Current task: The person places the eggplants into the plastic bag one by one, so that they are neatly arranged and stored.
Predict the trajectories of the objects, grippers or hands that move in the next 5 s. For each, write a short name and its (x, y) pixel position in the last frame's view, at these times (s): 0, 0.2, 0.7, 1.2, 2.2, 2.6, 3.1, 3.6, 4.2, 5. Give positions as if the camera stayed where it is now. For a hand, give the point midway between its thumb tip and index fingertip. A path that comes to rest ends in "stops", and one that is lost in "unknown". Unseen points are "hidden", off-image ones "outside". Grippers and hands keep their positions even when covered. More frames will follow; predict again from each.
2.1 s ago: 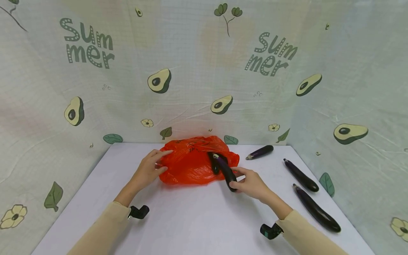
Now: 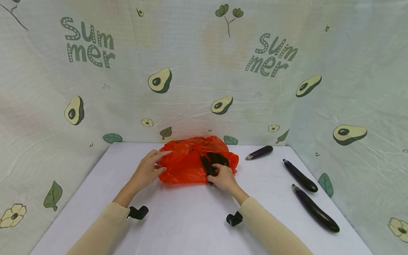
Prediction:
right hand: (211, 173) (210, 173) (209, 171) (209, 169) (212, 167) (235, 166) (274, 174) (306, 192) (317, 210) (314, 209)

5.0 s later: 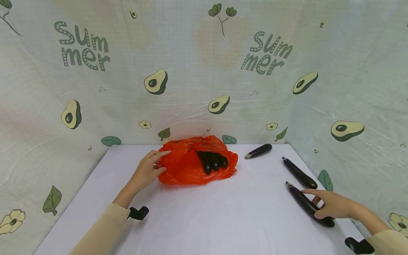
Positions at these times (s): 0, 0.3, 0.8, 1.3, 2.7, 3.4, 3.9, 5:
long dark purple eggplant: (309, 206) (300, 201) (277, 186) (254, 175) (218, 171) (208, 168) (202, 172) (198, 167)
right hand: (313, 207) (304, 202) (281, 189) (257, 178) (220, 173) (209, 171) (204, 173) (200, 175)

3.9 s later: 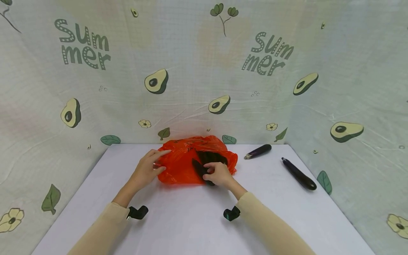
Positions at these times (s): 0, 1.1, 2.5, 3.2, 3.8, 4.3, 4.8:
long dark purple eggplant: (202, 172) (198, 167) (196, 163) stops
right hand: (204, 173) (200, 175) (199, 169) (219, 168) (274, 165) (303, 174) (307, 180)

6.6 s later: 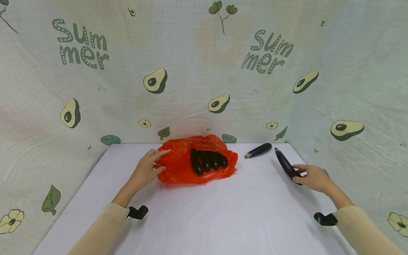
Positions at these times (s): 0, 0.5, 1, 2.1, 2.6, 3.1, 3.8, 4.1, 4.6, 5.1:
dark purple eggplant: (288, 167) (275, 164) (259, 163) (232, 168) (219, 169) (207, 169) (194, 168) (192, 168) (190, 169) (188, 170)
right hand: (297, 176) (284, 172) (267, 172) (239, 176) (226, 178) (213, 178) (198, 176) (196, 175) stops

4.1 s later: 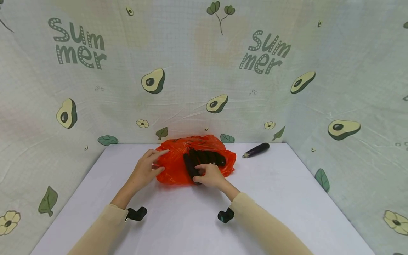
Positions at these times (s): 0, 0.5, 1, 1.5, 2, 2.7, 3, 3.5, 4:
right hand: (194, 175) (192, 177) (192, 177) (190, 174) (188, 171) (199, 170) (222, 162) (252, 151) (261, 149)

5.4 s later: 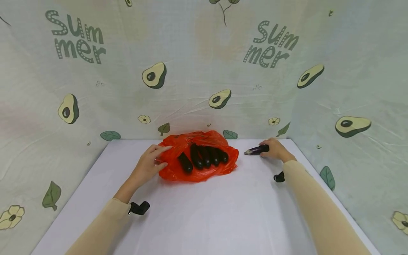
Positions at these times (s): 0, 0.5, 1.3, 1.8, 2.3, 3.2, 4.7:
purple eggplant with pale stem: (257, 150) (259, 152) (260, 158) (261, 160) (260, 162) (250, 159) (200, 169)
right hand: (264, 150) (266, 152) (269, 160) (269, 163) (269, 165) (258, 164) (205, 174)

